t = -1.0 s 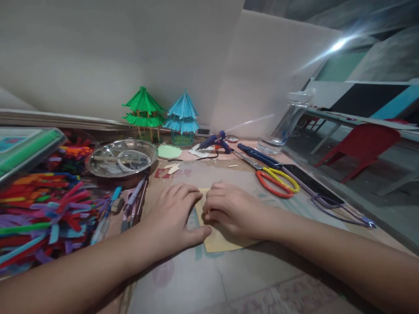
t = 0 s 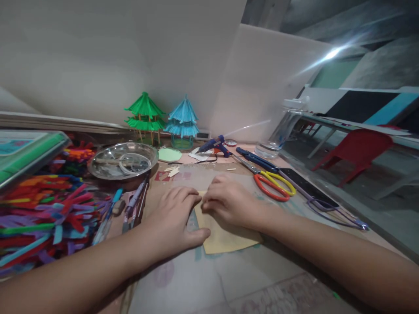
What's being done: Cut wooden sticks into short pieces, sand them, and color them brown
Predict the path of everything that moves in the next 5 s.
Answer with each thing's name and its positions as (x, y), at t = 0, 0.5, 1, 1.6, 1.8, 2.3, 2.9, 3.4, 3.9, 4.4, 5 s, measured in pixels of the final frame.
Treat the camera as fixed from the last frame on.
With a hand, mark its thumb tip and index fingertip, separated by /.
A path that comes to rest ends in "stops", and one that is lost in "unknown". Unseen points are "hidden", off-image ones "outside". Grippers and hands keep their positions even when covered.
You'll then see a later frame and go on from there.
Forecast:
short wooden stick: hidden hidden hidden hidden hidden (209, 198) (214, 191) (210, 201) (208, 205) (208, 201) (211, 203)
left hand: (204, 230)/(201, 206) (205, 230)/(202, 205) (204, 229)/(203, 205) (204, 230)/(201, 206) (205, 229)/(203, 205) (205, 229)/(203, 205) (204, 212)/(204, 202) (206, 205)/(207, 211) (207, 208)/(206, 214) (203, 204)/(209, 212) (207, 208)/(211, 215)
right hand: (204, 204)/(205, 210) (205, 211)/(207, 219) (205, 202)/(205, 207) (205, 211)/(205, 217) (203, 198)/(204, 204) (206, 202)/(206, 208) (212, 184)/(216, 194) (208, 189)/(211, 199) (205, 195)/(212, 204) (206, 194)/(209, 199) (209, 193)/(204, 201)

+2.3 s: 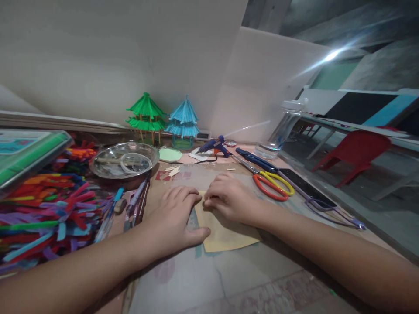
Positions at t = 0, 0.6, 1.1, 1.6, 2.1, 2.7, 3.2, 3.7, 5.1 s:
short wooden stick: (209, 198) (214, 190) (210, 200) (208, 204) (208, 200) (211, 202) (210, 202) (210, 198) (203, 203)
left hand: (205, 228)/(203, 204) (204, 211)/(204, 202) (206, 204)/(207, 210) (207, 207)/(206, 213) (203, 203)/(209, 211) (207, 207)/(211, 214) (209, 208)/(210, 218) (209, 226)/(205, 205) (205, 230)/(201, 207)
right hand: (206, 201)/(206, 207) (212, 183)/(216, 193) (208, 189)/(211, 198) (205, 194)/(211, 203) (206, 193)/(209, 198) (209, 192)/(204, 200) (208, 195)/(204, 201) (207, 201)/(208, 206) (204, 209)/(207, 213)

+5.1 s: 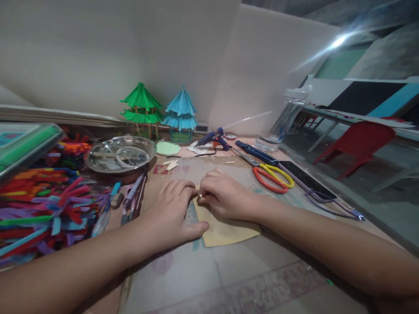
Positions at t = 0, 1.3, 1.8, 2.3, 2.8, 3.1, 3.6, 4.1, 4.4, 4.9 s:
short wooden stick: (200, 196) (209, 190) (205, 188) (203, 193) (203, 196) stops
left hand: (203, 223)/(199, 201) (204, 217)/(202, 196) (200, 197)/(201, 207) stops
right hand: (201, 203)/(205, 207) (202, 187)/(208, 193) (197, 194)/(201, 193) (202, 184)/(206, 192) (199, 187)/(207, 193) (201, 186)/(207, 193) stops

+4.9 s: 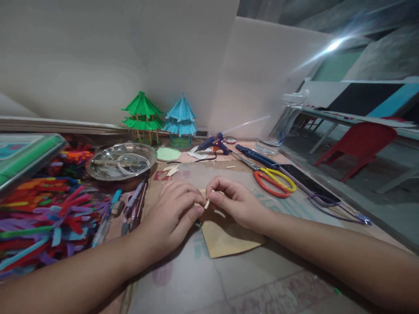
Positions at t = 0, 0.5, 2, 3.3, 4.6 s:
short wooden stick: (207, 203) (207, 204) (207, 205) (210, 203) (229, 271)
yellow sandpaper sheet: (228, 228) (228, 228) (228, 228) (223, 221) (218, 206)
left hand: (201, 204)/(205, 212) (199, 202)/(203, 211) (203, 207)/(204, 215) (201, 220)/(203, 203) (188, 198)/(197, 194)
right hand: (204, 194)/(209, 200) (203, 194)/(209, 200) (203, 196)/(208, 199) (207, 206)/(208, 212) (212, 260)/(224, 266)

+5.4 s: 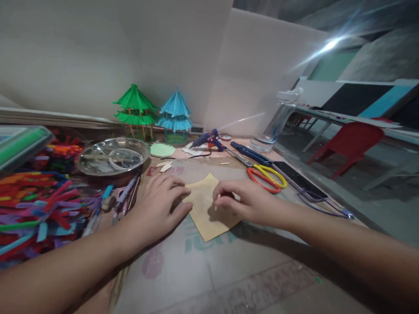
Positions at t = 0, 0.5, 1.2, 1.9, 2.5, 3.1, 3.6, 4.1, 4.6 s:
short wooden stick: (218, 198) (215, 217) (221, 202) hidden hidden hidden hidden hidden hidden
yellow sandpaper sheet: (209, 207) (204, 212) (199, 218) (196, 217) (195, 215) (194, 216) stops
left hand: (192, 203)/(190, 195) (195, 220)/(202, 203) (198, 223)/(211, 219) (199, 224)/(208, 231) (198, 223)/(208, 227) stops
right hand: (215, 207)/(219, 214) (210, 217)/(212, 225) (216, 205)/(218, 211) (217, 214)/(219, 223) (217, 216)/(219, 224) (215, 204)/(215, 210) (213, 217)/(214, 223) (210, 212)/(212, 217) (206, 201)/(208, 206)

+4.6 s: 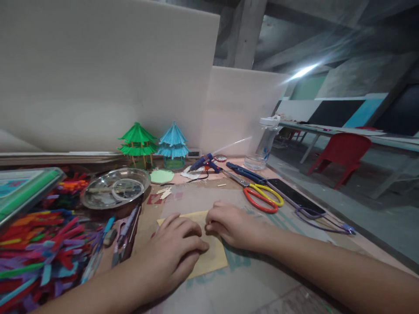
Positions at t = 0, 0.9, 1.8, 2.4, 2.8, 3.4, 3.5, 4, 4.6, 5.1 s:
short wooden stick: hidden (203, 232) (216, 213) (214, 250) (215, 251) (212, 250) (212, 247) (210, 226) (206, 236) (205, 232)
left hand: (197, 251)/(210, 255) (202, 237)/(200, 246) (195, 246)/(203, 241) (197, 256)/(200, 237) (200, 258)/(201, 237) (199, 257)/(199, 237) (199, 258)/(200, 238) (197, 236)/(200, 240) (204, 241)/(202, 248) (199, 238)/(199, 251)
right hand: (208, 226)/(210, 231) (203, 228)/(204, 235) (213, 212)/(216, 219) (208, 256)/(213, 260) (209, 248)/(214, 255) (208, 249)/(211, 256) (208, 248)/(213, 257) (207, 216)/(211, 228) (200, 234)/(207, 239) (203, 233)/(204, 237)

